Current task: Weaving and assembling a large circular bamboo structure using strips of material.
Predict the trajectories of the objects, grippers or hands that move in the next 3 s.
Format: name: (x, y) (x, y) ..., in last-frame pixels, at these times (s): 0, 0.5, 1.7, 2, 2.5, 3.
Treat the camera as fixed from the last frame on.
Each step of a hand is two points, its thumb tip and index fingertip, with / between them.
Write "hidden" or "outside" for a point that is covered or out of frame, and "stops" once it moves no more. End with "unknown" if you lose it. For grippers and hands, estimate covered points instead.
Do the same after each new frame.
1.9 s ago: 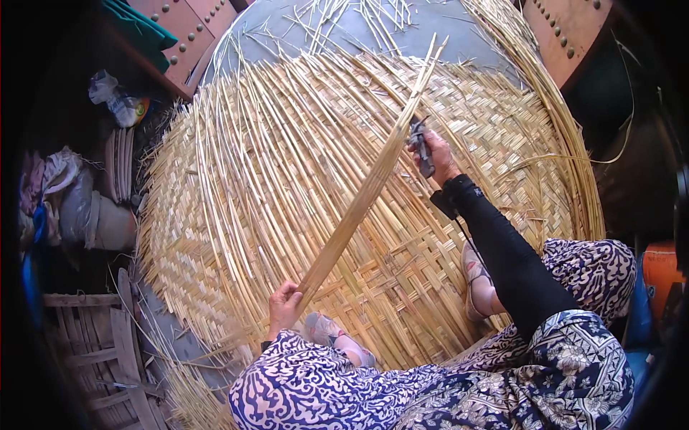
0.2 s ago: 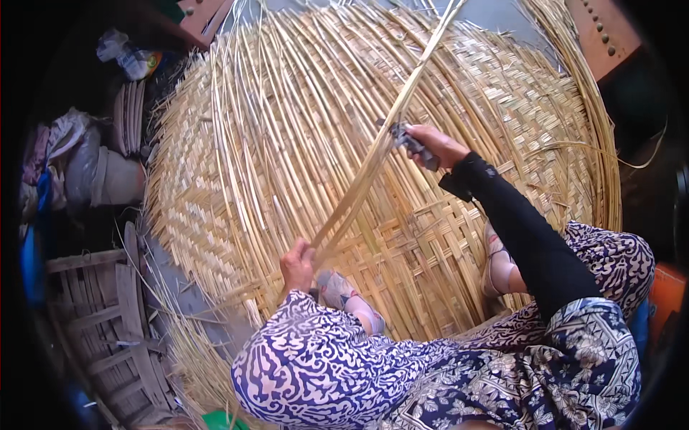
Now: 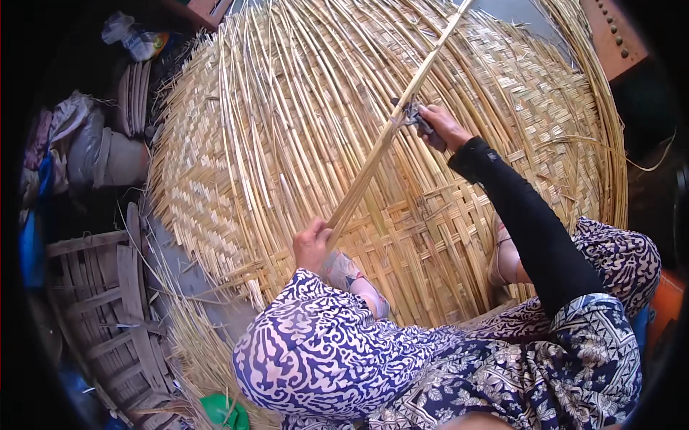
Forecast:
dark-handled knife: (416, 118) (425, 128) (410, 145) (430, 113) (391, 168) (420, 119)
long bamboo strip: (385, 138) (391, 136) (387, 148) (381, 150) (351, 209) (311, 257)
left hand: (322, 230)/(322, 228) (326, 237)/(324, 235) (346, 260)/(327, 250) (321, 278)/(309, 267) (312, 277)/(306, 276) (325, 242)/(319, 243)
right hand: (420, 111)/(420, 122) (421, 115)/(421, 126) (410, 132)/(402, 143) (427, 101)/(420, 116) (394, 147)/(393, 162) (413, 128)/(411, 138)

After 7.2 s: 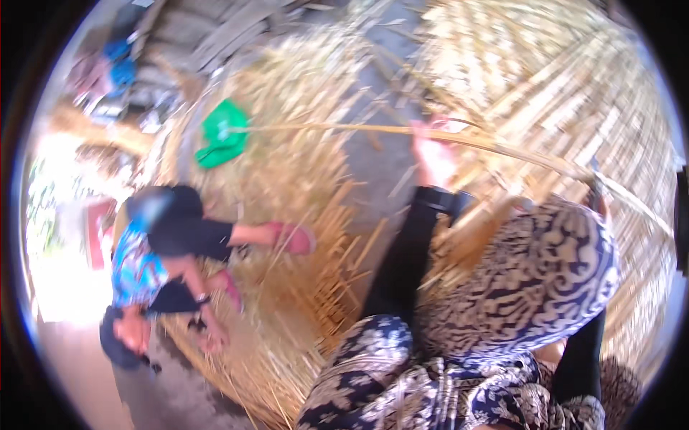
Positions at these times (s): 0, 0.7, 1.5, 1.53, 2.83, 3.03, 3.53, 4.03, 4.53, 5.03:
dark-handled knife: hidden (584, 197) (566, 190) (562, 189) (561, 188) (568, 187) (573, 196) (581, 204) (575, 209) (547, 199)
long bamboo strip: (495, 147) (518, 150) (504, 151) (505, 150) (499, 153) (499, 149) (524, 154) (528, 164) (565, 184) (627, 208)
left hand: (410, 126)/(434, 123) (492, 130)/(483, 114) (479, 139)/(464, 123) (481, 139)/(465, 122) (465, 133)/(451, 112) (479, 135)/(466, 114) (484, 134)/(477, 119) (474, 136)/(475, 135) (549, 175)/(543, 179) (539, 189)/(527, 188)

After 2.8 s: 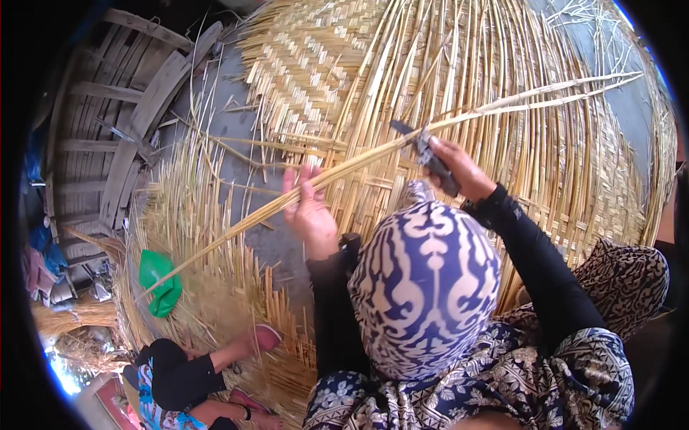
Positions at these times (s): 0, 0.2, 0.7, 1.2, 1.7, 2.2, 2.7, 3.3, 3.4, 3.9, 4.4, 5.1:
dark-handled knife: (426, 156) (435, 148) (442, 154) (455, 154) (454, 163) (427, 169) (479, 210) (581, 142) (592, 154) hidden hidden hidden
long bamboo strip: (371, 156) (368, 153) (394, 140) (405, 144) (450, 133) (524, 104) (563, 110) (535, 132) (542, 133) (527, 130) stops
short bamboo piece: hidden hidden hidden hidden hidden hidden (382, 160) (572, 169) (543, 176) (535, 228) (619, 200) (564, 204)
left hand: (302, 185)/(285, 173) (315, 177)/(297, 165) (320, 172)/(310, 162) (317, 177)/(320, 173) (412, 151)/(410, 158) (415, 167)/(405, 174) (414, 143)/(405, 152) (414, 156)/(412, 109) (402, 185)/(402, 147) (385, 205)/(385, 186) (332, 106)/(353, 109) (432, 164)/(426, 149)
right hand: (432, 139)/(424, 153) (442, 138)/(436, 151) (450, 143)/(444, 153) (455, 143)/(449, 150) (450, 154)/(447, 155) (431, 179)/(425, 172) (473, 204)/(466, 193) (586, 122)/(579, 124) (602, 135)/(596, 137) (664, 257)/(661, 255) (581, 282)/(581, 276) (583, 200)/(577, 196)

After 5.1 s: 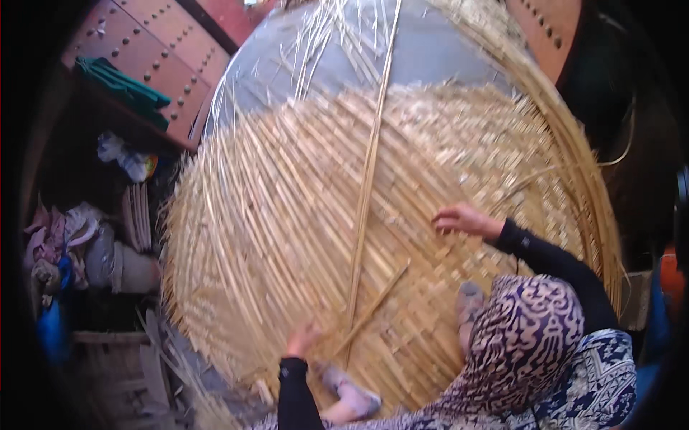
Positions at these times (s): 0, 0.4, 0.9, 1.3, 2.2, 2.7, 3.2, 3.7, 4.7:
long bamboo strip: (371, 156) (371, 156) (380, 150) (329, 175) (325, 217) (307, 198) (345, 192) (353, 234) (386, 242)
long bamboo strip: hidden hidden hidden (334, 196) (351, 204) (299, 205) (341, 224) (433, 287) (441, 313)
left hand: (323, 323)/(316, 314) (72, 360)/(70, 334) (368, 306)/(372, 300) (340, 258)/(323, 236) (341, 294)/(312, 278) (205, 350)/(206, 339) (193, 391)/(195, 389) (325, 288)/(308, 274) (310, 328)/(308, 331)
right hand: (445, 221)/(441, 220) (386, 212)/(380, 203) (365, 186)/(366, 187) (262, 323)/(237, 308) (288, 284)/(279, 275) (444, 123)/(439, 133) (436, 121)/(428, 119) (471, 247)/(469, 248) (441, 146)/(439, 144)

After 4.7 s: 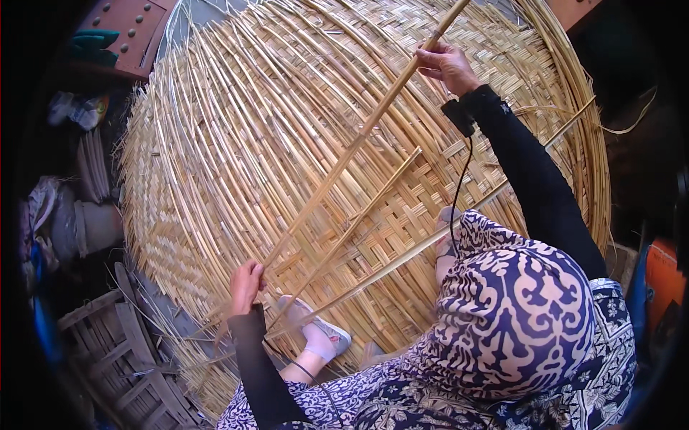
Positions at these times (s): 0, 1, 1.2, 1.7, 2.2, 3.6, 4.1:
long bamboo strip: (347, 159) (291, 176) (298, 169) (326, 164) (328, 164) (409, 131) (407, 136)
short bamboo piece: (355, 226) (356, 213) (366, 218) (362, 180) (362, 180) hidden hidden
left hand: (263, 266)/(262, 269) (303, 186)/(314, 192) (314, 173)/(321, 177) (332, 163)/(337, 165) (334, 161)/(345, 158) (321, 209)/(322, 205) (329, 200)/(329, 200)
right hand: (421, 51)/(418, 49) (400, 158)/(405, 155) (421, 177)/(427, 173) (386, 127)/(394, 123) (374, 132)/(376, 127) (430, 108)/(428, 109) (426, 118)/(422, 115)

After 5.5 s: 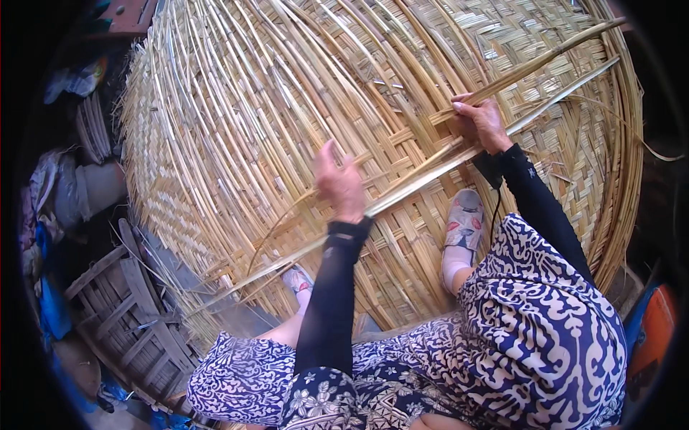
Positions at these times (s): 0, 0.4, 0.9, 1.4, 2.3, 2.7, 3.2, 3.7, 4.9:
long bamboo strip: (444, 115) (463, 108) (468, 100) (470, 98) (468, 123) (485, 117) (459, 99) (437, 97) (425, 91)
left hand: (352, 159)/(341, 146) (284, 219)/(270, 209) (333, 189)/(326, 179) (308, 192)/(300, 191) (371, 171)/(370, 167) (479, 130)/(472, 115) (462, 107)/(455, 115) (443, 99)/(445, 111) (436, 96)/(437, 99)
right hand: (455, 101)/(453, 95) (454, 104)/(447, 111) (461, 96)/(450, 105) (471, 90)/(465, 100) (486, 116)/(490, 115) (536, 88)/(524, 86) (492, 84)/(500, 82) (457, 77)/(464, 76) (451, 75)/(450, 72)

